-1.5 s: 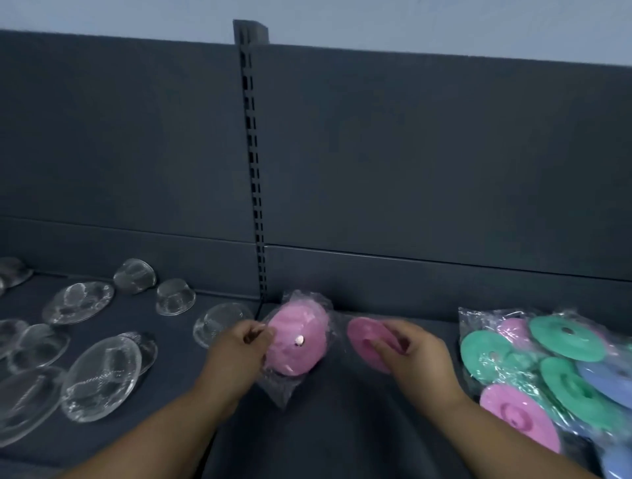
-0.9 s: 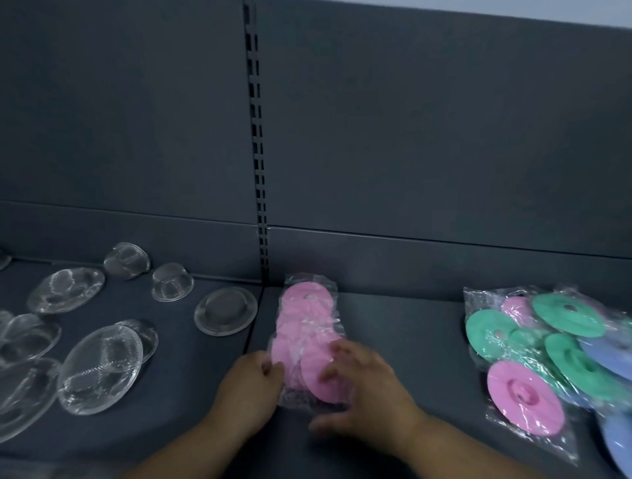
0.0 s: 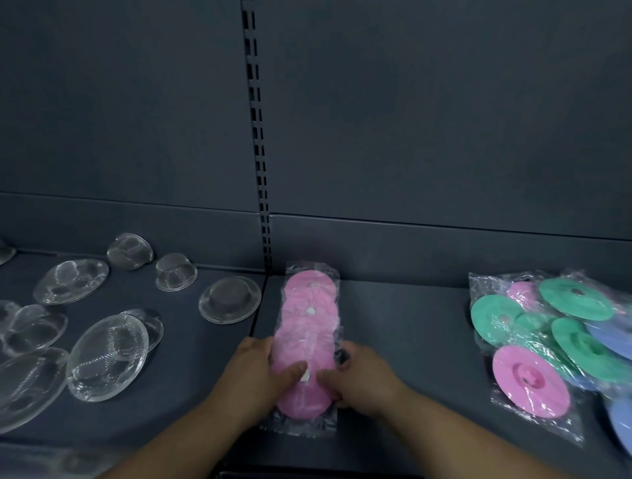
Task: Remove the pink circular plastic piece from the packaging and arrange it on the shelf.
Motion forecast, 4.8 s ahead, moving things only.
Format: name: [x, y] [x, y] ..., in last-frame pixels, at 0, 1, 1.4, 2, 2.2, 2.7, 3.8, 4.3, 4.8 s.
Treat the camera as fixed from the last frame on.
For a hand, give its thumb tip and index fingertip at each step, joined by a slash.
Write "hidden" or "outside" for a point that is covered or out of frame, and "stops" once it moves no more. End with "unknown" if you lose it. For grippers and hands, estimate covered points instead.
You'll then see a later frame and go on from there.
pink plastic disc in clear wrapper: [304, 348] [321, 339] [321, 339] [321, 339] [321, 339] [321, 339] hidden hidden hidden
pink plastic disc in clear wrapper: [304, 380] [308, 365] stops
pink plastic disc in clear wrapper: [530, 380] [530, 380] [543, 369] [581, 319] [575, 331] [497, 328] [312, 403] [315, 400] [318, 403]
pink plastic disc in clear wrapper: hidden outside outside outside outside outside [369, 351] [349, 309] [367, 302]
left hand: [304, 359]/[289, 342] [547, 404]/[521, 332] [576, 399]/[547, 329] [619, 336]/[581, 306] [607, 329]/[585, 320] [475, 280]/[486, 301] [334, 401]/[288, 327] [329, 418]/[324, 357] [335, 414]/[319, 357]
right hand: [315, 376]/[321, 359] [581, 357]/[581, 330] outside outside outside [613, 284]/[608, 285] [356, 383]/[370, 312] [351, 328]/[352, 291] [353, 323]/[349, 296]

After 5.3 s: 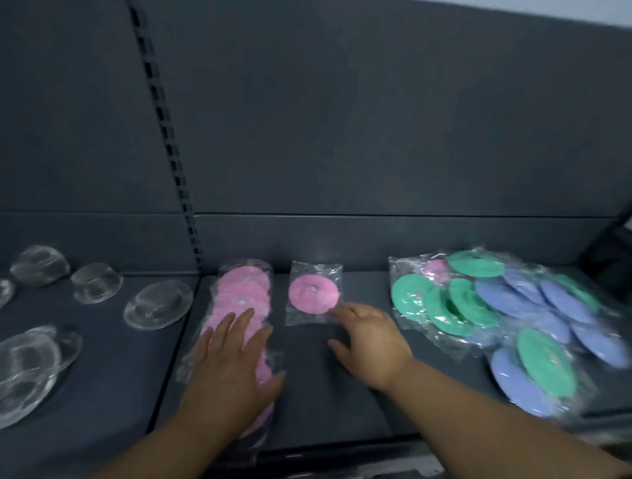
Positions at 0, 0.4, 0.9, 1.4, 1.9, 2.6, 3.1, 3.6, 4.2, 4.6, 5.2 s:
pink plastic disc in clear wrapper: [436, 269] [436, 269] [436, 269] [450, 269] [458, 274] [478, 225] [397, 288] [320, 327] [318, 311] stops
pink plastic disc in clear wrapper: [499, 267] [499, 267] [499, 267] [493, 269] [486, 272] [522, 233] [471, 277] [371, 348] [345, 343] [330, 356] [323, 353]
left hand: [278, 381]/[264, 340] [387, 357]/[372, 326] [456, 266]/[421, 254] [467, 262]/[422, 252] [466, 272]/[454, 263] [467, 222]/[470, 225] [386, 276]/[388, 275] [319, 324]/[307, 318] [301, 332]/[299, 326] [322, 329]/[319, 302] [331, 320]/[297, 284]
right hand: [329, 340]/[329, 305] [473, 314]/[471, 290] [508, 270]/[503, 244] [527, 275]/[531, 280] [495, 274]/[489, 244] [527, 231]/[533, 222] [475, 253]/[466, 232] [375, 327]/[371, 304] [355, 328]/[355, 303] [344, 340]/[346, 316] [332, 340]/[341, 286]

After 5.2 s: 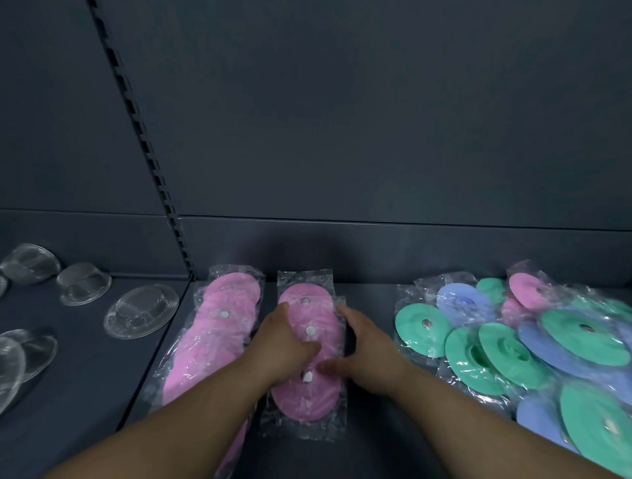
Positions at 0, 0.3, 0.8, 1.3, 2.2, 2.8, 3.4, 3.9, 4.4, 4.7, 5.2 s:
pink plastic disc in clear wrapper: [310, 331] [328, 325] [330, 321] [330, 313] stops
pink plastic disc in clear wrapper: [308, 379] [321, 372] [332, 364] [335, 346] stops
pink plastic disc in clear wrapper: [515, 311] [515, 311] [515, 311] [515, 311] [515, 304] [553, 298] [524, 298] [553, 306] [505, 313] [497, 290] [369, 393]
pink plastic disc in clear wrapper: [531, 290] [531, 290] [531, 290] [531, 290] [531, 294] [588, 247] [605, 263] [575, 287] [552, 282] [579, 269] [438, 334]
left hand: [320, 342]/[287, 297] [331, 335]/[308, 285] [327, 349]/[305, 301] [337, 333]/[315, 304] [528, 312]/[506, 286] [546, 248]/[550, 250] [516, 285]/[504, 276] [554, 321]/[562, 316] [512, 321]/[470, 276] [487, 293]/[477, 276] [346, 405]/[349, 394]
right hand: [318, 367]/[335, 302] [335, 354]/[346, 298] [350, 355]/[353, 305] [381, 337]/[370, 305] [544, 313]/[542, 268] [614, 240]/[615, 243] outside [598, 271]/[602, 283] [572, 290]/[573, 293] [602, 269]/[596, 267] [452, 336]/[436, 328]

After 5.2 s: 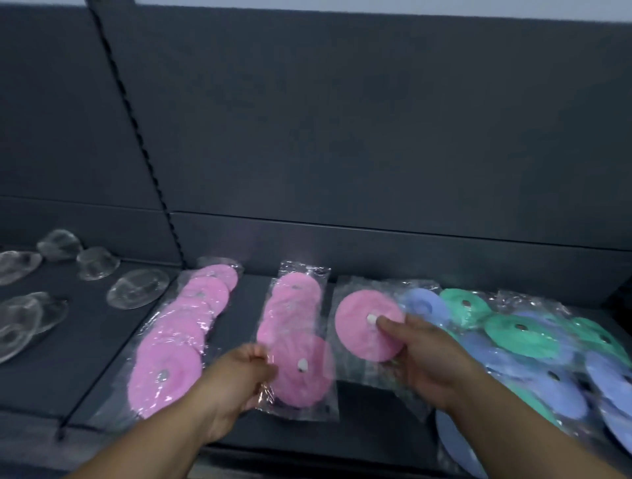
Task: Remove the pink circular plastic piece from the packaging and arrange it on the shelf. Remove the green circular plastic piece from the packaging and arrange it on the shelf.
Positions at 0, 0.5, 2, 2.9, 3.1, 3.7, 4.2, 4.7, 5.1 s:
pink plastic disc in clear wrapper: [300, 367] [275, 367] [276, 352] stops
pink plastic disc in clear wrapper: [370, 324] [295, 390] [261, 385] stops
green plastic disc in clear wrapper: [446, 351] [446, 351] [446, 351] [446, 351] [514, 350] [432, 300] [381, 315] [374, 302] [381, 305]
green plastic disc in clear wrapper: [522, 335] [522, 335] [522, 335] [522, 335] [583, 337] [571, 335] [520, 298] [469, 327] [433, 341]
left hand: [278, 374]/[279, 364] [254, 361]/[258, 362] [441, 386]/[384, 307] [584, 375]/[505, 321] [522, 352]/[494, 316] [425, 299]/[397, 260] [364, 325]/[387, 328] [361, 298]/[367, 280] [364, 302]/[365, 290]
right hand: [371, 322]/[367, 318] [286, 391]/[310, 394] [464, 348]/[489, 307] [609, 363]/[587, 326] [578, 346]/[586, 325] [545, 352]/[555, 293] [500, 278]/[511, 290] [457, 306]/[460, 317] [430, 323]/[432, 341]

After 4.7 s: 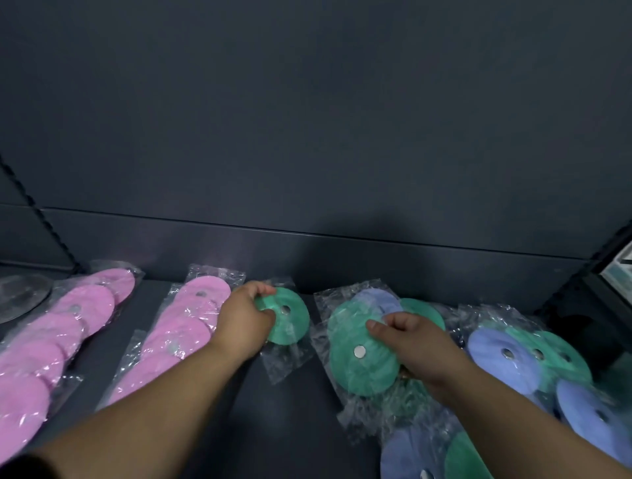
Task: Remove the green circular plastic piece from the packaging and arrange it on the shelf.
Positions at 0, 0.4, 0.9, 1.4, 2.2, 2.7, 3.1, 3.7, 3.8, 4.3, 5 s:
green plastic disc in clear wrapper: [362, 356] [325, 375] [288, 366] [294, 353] stops
green plastic disc in clear wrapper: [351, 319] [351, 319] [351, 319] [351, 319] [358, 327] [365, 323] [378, 325] [391, 328] [390, 318] [278, 405] [293, 400]
green plastic disc in clear wrapper: [405, 393] [405, 393] [405, 393] [405, 393] [407, 353] [435, 293] [473, 363] [459, 359] [456, 349] [397, 368] [289, 463]
left hand: [266, 311]/[275, 291] [272, 315]/[279, 299] [284, 351]/[269, 303] [309, 384]/[292, 310] [366, 330]/[347, 271] [357, 288]/[357, 289] [360, 295]/[358, 303] [387, 326]/[386, 319] [383, 318]/[382, 313] [282, 361]/[283, 357] [259, 395]/[270, 367]
right hand: [364, 324]/[367, 337] [335, 342]/[340, 362] [309, 356]/[314, 332] [326, 346]/[328, 323] [400, 333]/[410, 302] [444, 281]/[449, 285] [457, 402]/[474, 388] [442, 355]/[461, 312] [449, 334]/[466, 305] [400, 342]/[391, 336] [315, 444]/[314, 436]

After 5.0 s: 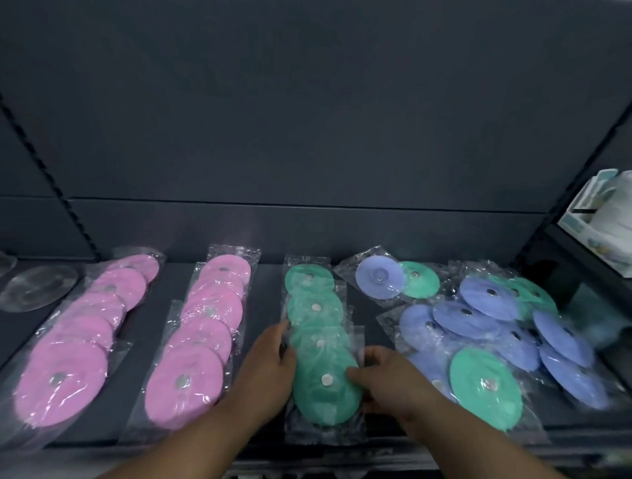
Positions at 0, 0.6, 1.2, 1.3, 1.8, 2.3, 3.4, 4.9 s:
green plastic disc in clear wrapper: [320, 343] [308, 333] [302, 323] stops
green plastic disc in clear wrapper: [327, 383] [307, 372] [304, 357] stops
green plastic disc in clear wrapper: [486, 386] [486, 386] [486, 386] [486, 386] [483, 378] [479, 268] [487, 278] [387, 344]
green plastic disc in clear wrapper: [418, 279] [418, 279] [418, 279] [418, 279] [418, 279] [418, 279] [452, 235] [313, 393]
left hand: [295, 336]/[301, 315] [304, 355]/[287, 305] [368, 345]/[350, 298] [389, 341]/[369, 296] [419, 321]/[401, 301] [414, 262]/[407, 251] [447, 225]/[436, 226] [317, 378]/[294, 350]
right hand: [345, 371]/[343, 366] [326, 353]/[330, 331] [403, 339]/[405, 300] [433, 376]/[421, 311] [462, 362]/[470, 348] [506, 264]/[495, 270] [515, 285]/[504, 281] [397, 348]/[393, 345]

